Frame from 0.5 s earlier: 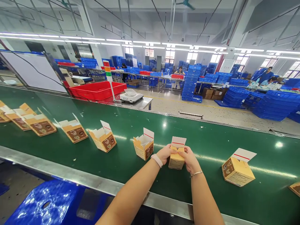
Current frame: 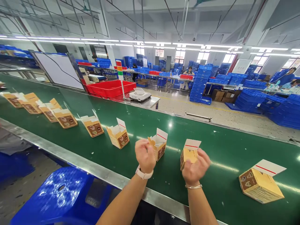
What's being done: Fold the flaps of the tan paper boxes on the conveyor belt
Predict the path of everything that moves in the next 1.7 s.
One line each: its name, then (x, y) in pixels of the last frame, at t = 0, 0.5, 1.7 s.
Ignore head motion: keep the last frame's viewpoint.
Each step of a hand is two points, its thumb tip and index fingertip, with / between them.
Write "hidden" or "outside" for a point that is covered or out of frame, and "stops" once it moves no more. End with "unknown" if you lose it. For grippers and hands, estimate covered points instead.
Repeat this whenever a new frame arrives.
tan paper box: (158, 148) (167, 149) (185, 156)
left hand: (150, 145)/(148, 143) (169, 148)/(171, 147) (177, 145)/(174, 143)
right hand: (188, 159)/(196, 155) (164, 149)/(163, 149) (193, 148)/(201, 147)

